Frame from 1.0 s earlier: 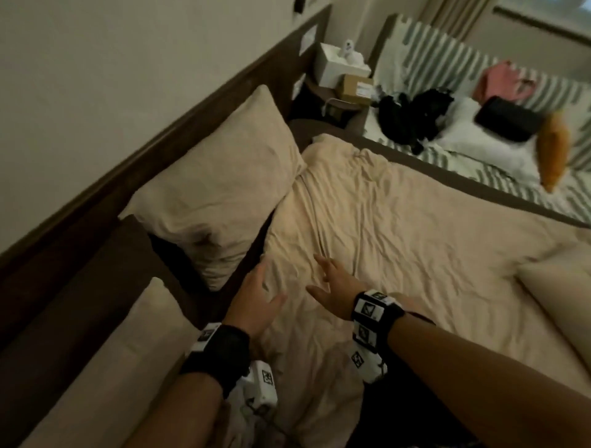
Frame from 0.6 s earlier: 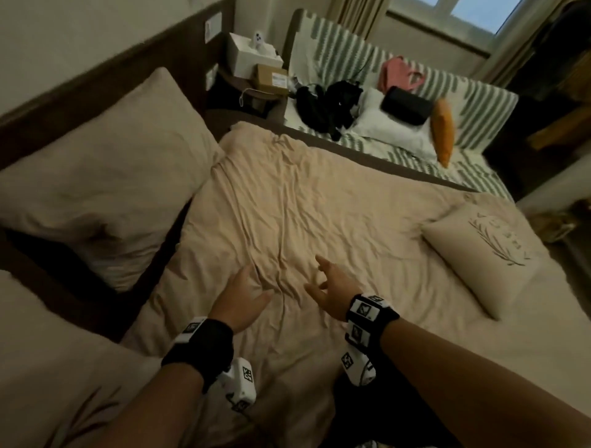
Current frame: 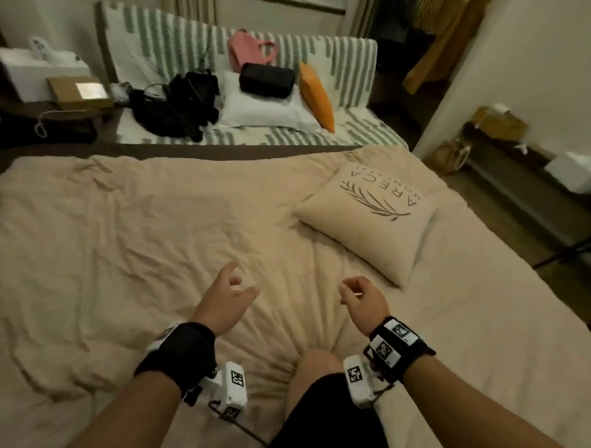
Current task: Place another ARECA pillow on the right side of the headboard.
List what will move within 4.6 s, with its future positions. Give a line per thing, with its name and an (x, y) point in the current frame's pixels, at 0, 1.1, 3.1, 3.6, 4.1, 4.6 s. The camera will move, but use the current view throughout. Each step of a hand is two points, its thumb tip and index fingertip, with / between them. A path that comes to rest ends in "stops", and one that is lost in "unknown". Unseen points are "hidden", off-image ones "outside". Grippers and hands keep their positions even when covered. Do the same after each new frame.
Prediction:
beige ARECA Homestay cushion: (369, 218) (375, 199) hidden outside outside (23, 346)
left hand: (262, 282)/(241, 259) (326, 200)/(297, 191) unknown
right hand: (342, 282)/(344, 283) (366, 213)/(368, 222) unknown

